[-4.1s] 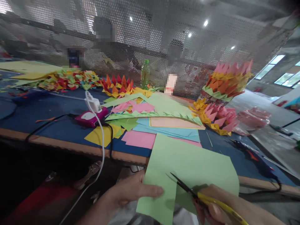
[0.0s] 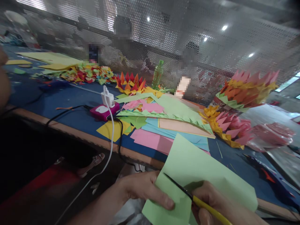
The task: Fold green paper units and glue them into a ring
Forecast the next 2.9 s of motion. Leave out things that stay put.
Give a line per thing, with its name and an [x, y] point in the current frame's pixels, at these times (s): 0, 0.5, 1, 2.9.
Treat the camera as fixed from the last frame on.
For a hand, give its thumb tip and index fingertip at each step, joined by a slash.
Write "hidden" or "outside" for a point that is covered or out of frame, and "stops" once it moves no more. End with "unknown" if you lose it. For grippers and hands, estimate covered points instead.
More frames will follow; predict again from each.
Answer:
scissors with yellow and red handles: [192, 198] [192, 198] [192, 199] [194, 189]
large light green paper sheet: [204, 172] [208, 173] [209, 173] [218, 169]
left hand: [173, 214]/[183, 203] [175, 219]/[181, 211] [175, 219]/[182, 210] [173, 198]/[174, 179]

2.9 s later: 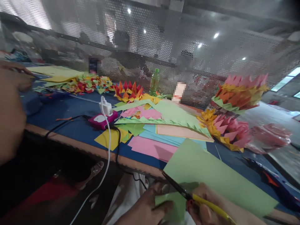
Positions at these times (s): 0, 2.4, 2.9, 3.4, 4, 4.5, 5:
scissors with yellow and red handles: [191, 197] hidden [216, 156] stops
large light green paper sheet: [213, 175] [182, 112] [178, 112] stops
small creased green paper square: [171, 206] [177, 110] [184, 138] [181, 137] [186, 156] hidden hidden
left hand: [173, 209]/[174, 187] [180, 109]/[175, 108] [193, 141]/[187, 135] [188, 137]/[183, 134] [195, 160]/[195, 147] unknown

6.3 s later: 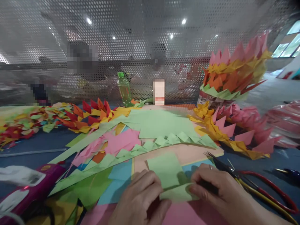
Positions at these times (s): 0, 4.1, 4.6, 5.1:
small creased green paper square: [178, 193] [175, 195] [182, 200] [181, 201]
left hand: [166, 200]/[165, 203] [160, 196]/[161, 205] outside/[178, 204] [168, 208]/[176, 196]
right hand: [191, 184]/[200, 196] [194, 189]/[190, 190] [202, 188]/[202, 197] [193, 198]/[185, 200]

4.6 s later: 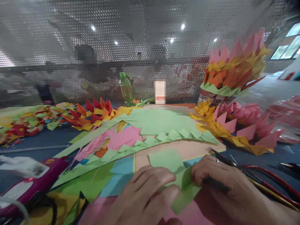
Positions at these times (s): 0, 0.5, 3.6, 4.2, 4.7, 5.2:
small creased green paper square: [184, 191] [182, 194] [186, 186] [184, 181] [188, 194] [181, 183]
left hand: [179, 211]/[179, 194] [170, 199]/[178, 188] unknown
right hand: [204, 181]/[203, 188] [195, 191]/[187, 192] [193, 194]/[182, 175] [210, 179]/[187, 171] [205, 192]/[203, 201] [196, 190]/[189, 196]

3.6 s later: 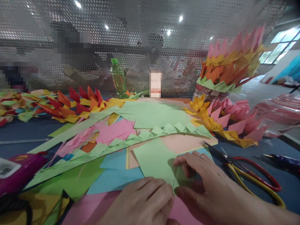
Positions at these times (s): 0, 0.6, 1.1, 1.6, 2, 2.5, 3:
small creased green paper square: [180, 178] [179, 173] [184, 187] [176, 176] [173, 172] [173, 174] [172, 176]
right hand: [187, 185]/[177, 168] [204, 171]/[183, 164] [199, 183]/[198, 192] [191, 182]/[184, 188] [181, 181]/[185, 185] [178, 179]/[183, 183] [177, 184]/[183, 189]

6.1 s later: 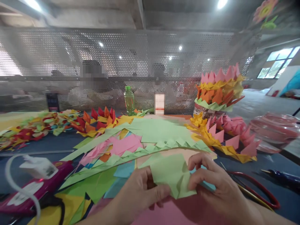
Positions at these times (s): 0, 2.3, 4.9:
scissors with yellow and red handles: [241, 184] hidden [176, 174]
small creased green paper square: [176, 178] [155, 180] [152, 173]
left hand: [175, 188]/[170, 184] [162, 183]/[161, 176] [154, 165]/[155, 161]

